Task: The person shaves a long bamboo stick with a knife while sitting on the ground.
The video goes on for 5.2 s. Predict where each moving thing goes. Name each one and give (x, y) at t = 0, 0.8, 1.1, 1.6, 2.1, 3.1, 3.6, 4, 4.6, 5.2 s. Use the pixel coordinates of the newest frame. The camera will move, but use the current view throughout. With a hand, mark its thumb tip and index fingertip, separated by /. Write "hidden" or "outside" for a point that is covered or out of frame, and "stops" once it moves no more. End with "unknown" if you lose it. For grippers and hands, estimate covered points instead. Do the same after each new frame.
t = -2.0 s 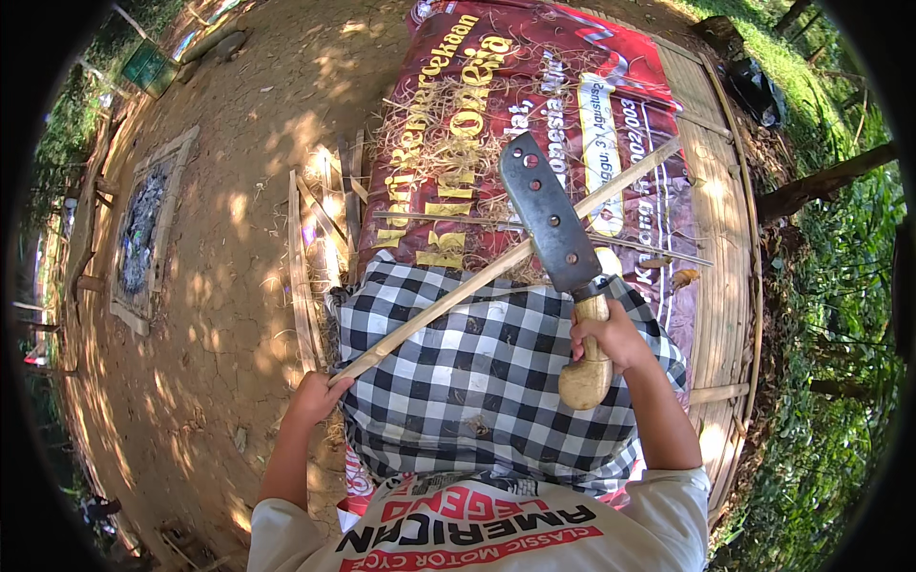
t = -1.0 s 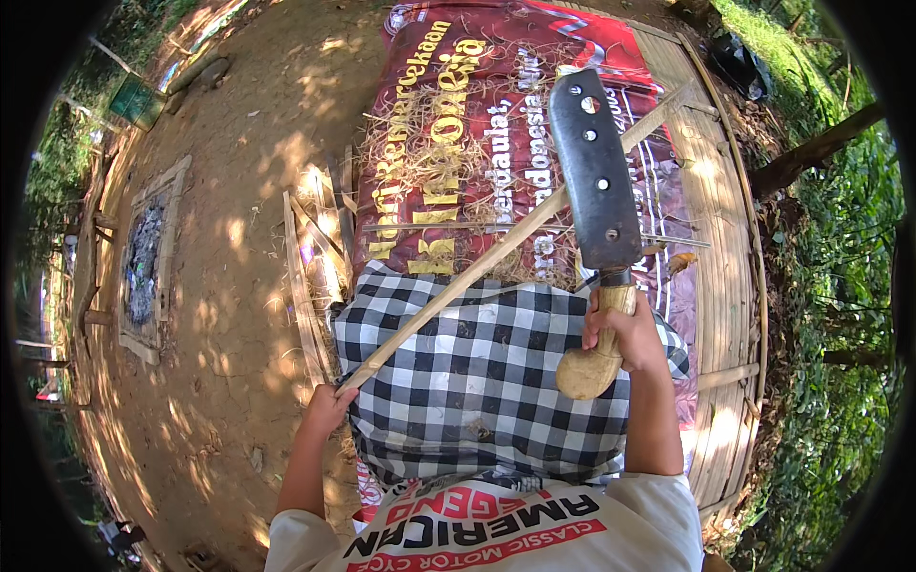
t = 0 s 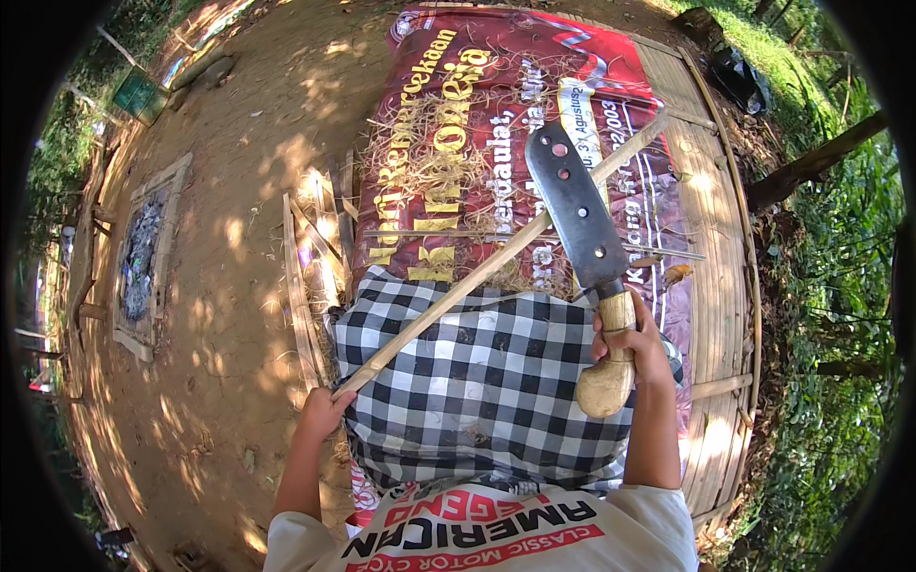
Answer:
wooden-handled cleaver with holes in the blade: (595, 255) (555, 275) (575, 263) (540, 274) (551, 270) (523, 282) (488, 296) (490, 304) (462, 340) (475, 318)
long bamboo stick: (505, 255) (502, 261) (502, 255) (491, 251) (495, 250) (494, 256) (477, 251) (479, 252) (476, 248) (477, 239)
left hand: (354, 393)/(337, 405) (358, 390)/(339, 406) (360, 392)/(340, 407) (361, 398)/(347, 407) stops
right hand: (609, 338)/(607, 292) (580, 327)/(571, 319) (577, 326)/(570, 320) (557, 333)/(553, 315) (549, 332)/(549, 318) (518, 344)/(524, 340) (486, 362)/(498, 342) (491, 373)/(506, 346) (485, 396)/(486, 367) (495, 383)/(499, 354)

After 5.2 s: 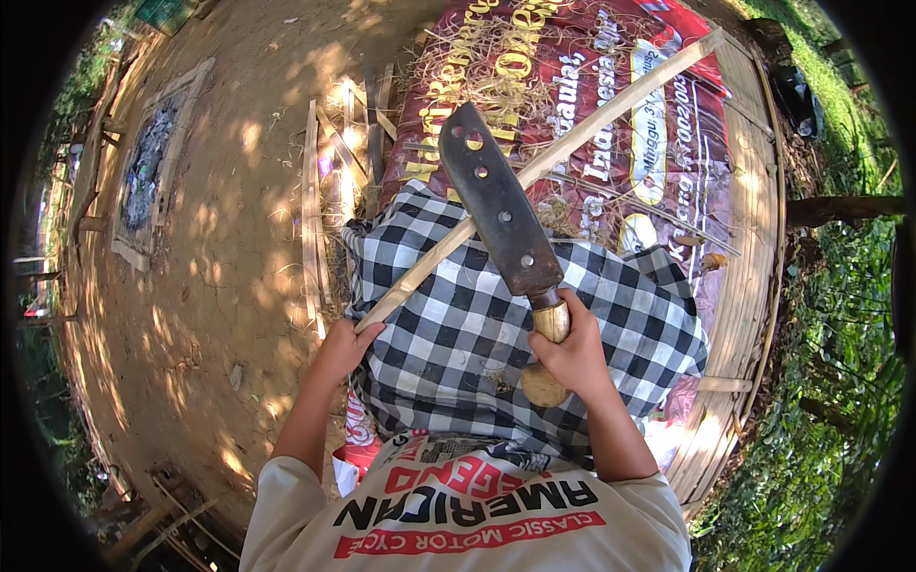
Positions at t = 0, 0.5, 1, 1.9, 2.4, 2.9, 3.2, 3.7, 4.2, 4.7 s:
wooden-handled cleaver with holes in the blade: (524, 257) (561, 232) (506, 274) (506, 266) (491, 270) (486, 279) (500, 281) (479, 282) (488, 270) (474, 278)
right hand: (533, 332)/(543, 301) (548, 316)/(555, 290) (529, 337)/(533, 308) (530, 338)/(531, 304) (515, 336)/(522, 303) (510, 352)/(508, 319) (524, 355)/(516, 322) (497, 357)/(490, 326) (511, 336)/(517, 298) (499, 348)/(502, 314)

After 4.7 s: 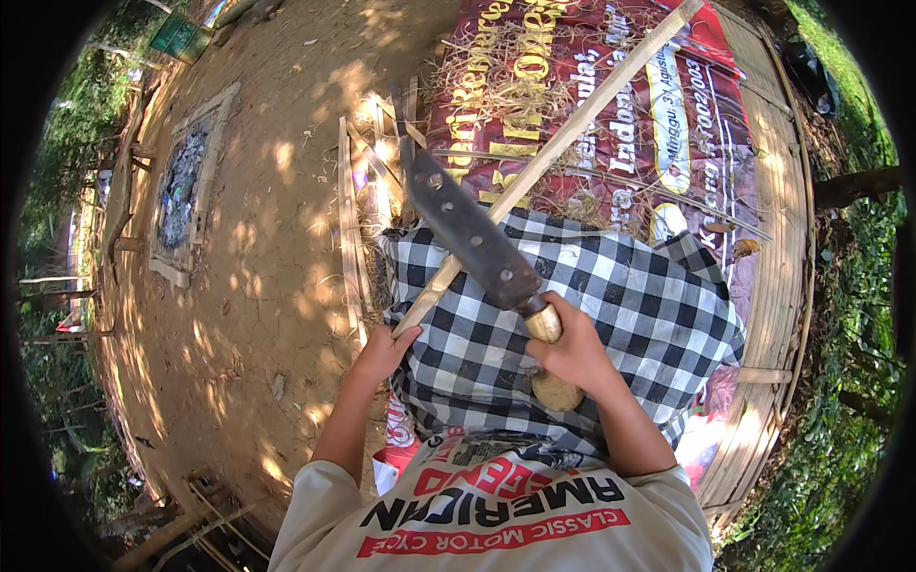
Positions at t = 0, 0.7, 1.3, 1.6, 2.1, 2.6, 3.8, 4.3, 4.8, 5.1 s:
wooden-handled cleaver with holes in the blade: (504, 275) (510, 279) (505, 294) (506, 293) (527, 273) (508, 292) (536, 271) (533, 276) (534, 278) (516, 300)
right hand: (532, 342)/(533, 309) (542, 340)/(545, 305) (545, 346)/(538, 319) (539, 355)/(537, 324) (544, 346)/(541, 314) (531, 364)/(521, 333) (549, 346)/(543, 317) (540, 356)/(532, 324) (546, 355)/(540, 324) (538, 369)/(539, 339)

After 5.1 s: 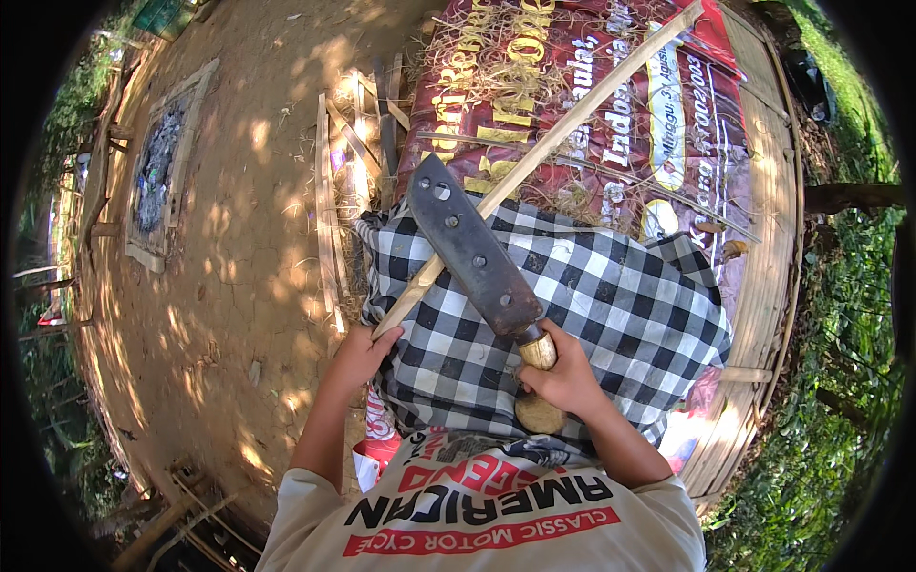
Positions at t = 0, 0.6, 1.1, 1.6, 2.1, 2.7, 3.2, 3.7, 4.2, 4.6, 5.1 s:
wooden-handled cleaver with holes in the blade: (504, 296) (649, 263) (643, 268) (655, 269) (655, 266) (580, 195) (505, 259) (494, 266) (507, 259) (576, 228) (629, 164)
long bamboo stick: (530, 162) (535, 159) (361, 247) (446, 87) (571, 156) (553, 136) (556, 154) (550, 157) (552, 159) (546, 164) (548, 151)
left hand: (399, 330)/(390, 341) (371, 328)/(364, 338) (230, 385)/(223, 416) (332, 329)/(320, 347) (413, 334)/(395, 344) (419, 322)/(401, 333) (415, 329)/(397, 341) (428, 331)/(400, 345) stops
right hand: (525, 369)/(526, 337) (616, 336)/(628, 305) (618, 335)/(628, 308) (624, 337)/(636, 308) (623, 331)/(636, 304) (602, 303)/(626, 268) (559, 297)/(578, 266) (530, 301)/(564, 269) (545, 280)/(581, 251) (613, 242)/(650, 226) (657, 217)/(686, 221)

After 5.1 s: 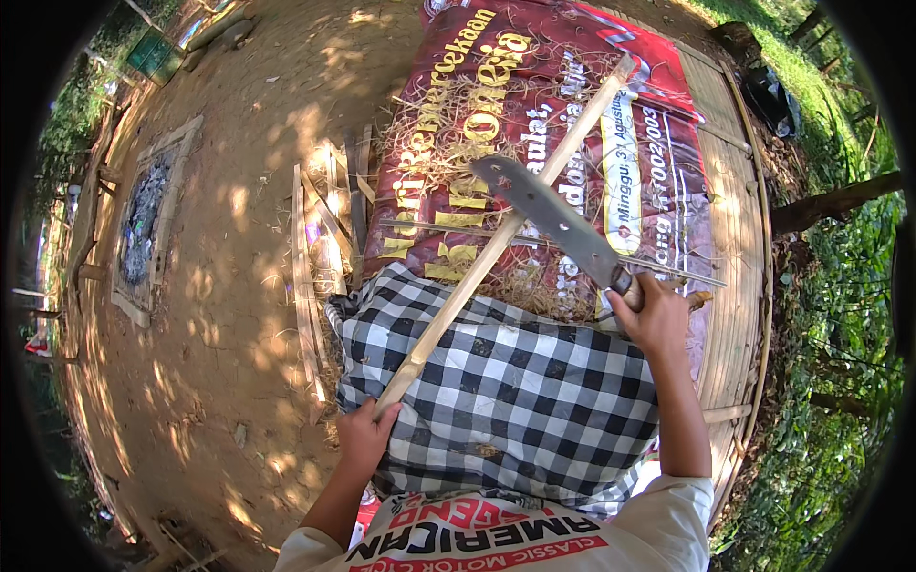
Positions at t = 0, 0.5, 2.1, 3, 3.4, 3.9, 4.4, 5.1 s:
wooden-handled cleaver with holes in the blade: (580, 245) (492, 296) (629, 153) (502, 298) (496, 298) (517, 274) (497, 265) (551, 229)
right hand: (607, 293)/(638, 292) (525, 311)/(560, 288) (642, 207)/(667, 222) (534, 307)/(566, 276) (530, 318)/(560, 294) (540, 296)/(573, 275) (528, 289)/(559, 270) (572, 260)/(604, 250)

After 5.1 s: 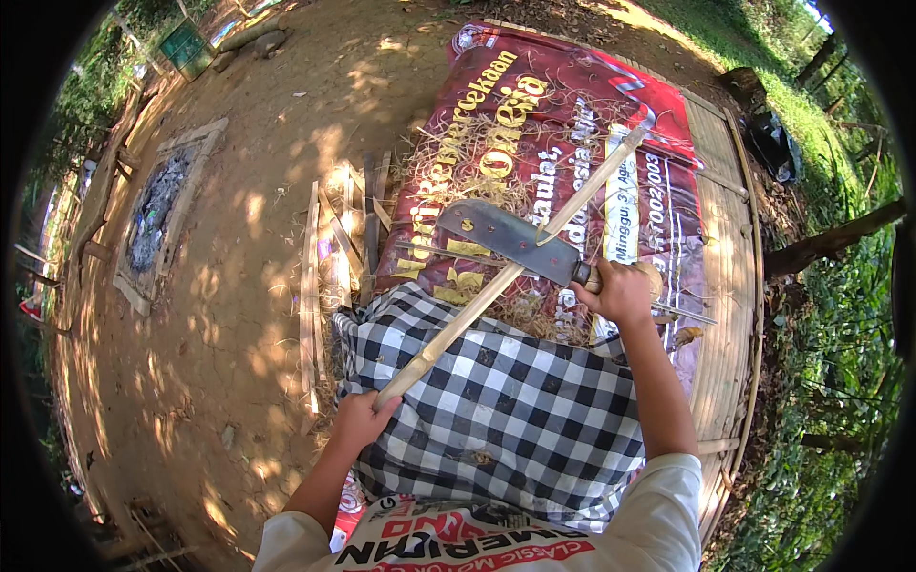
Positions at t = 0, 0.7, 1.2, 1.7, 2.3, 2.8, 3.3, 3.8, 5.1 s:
wooden-handled cleaver with holes in the blade: (551, 259) (584, 246) (509, 310) (536, 301) (473, 332) (522, 291) (638, 194) (470, 328) (501, 317)
long bamboo stick: (518, 265) (510, 263) (509, 253) (512, 252) (510, 256) (503, 251) (527, 281) (514, 259) (514, 261)
right hand: (568, 287)/(598, 281) (601, 275)/(630, 275) (543, 325)/(572, 301) (574, 311)/(607, 287) (510, 350)/(541, 329) (545, 320)/(578, 306) (641, 240)/(667, 257) (507, 347)/(539, 329) (537, 327)/(568, 311)

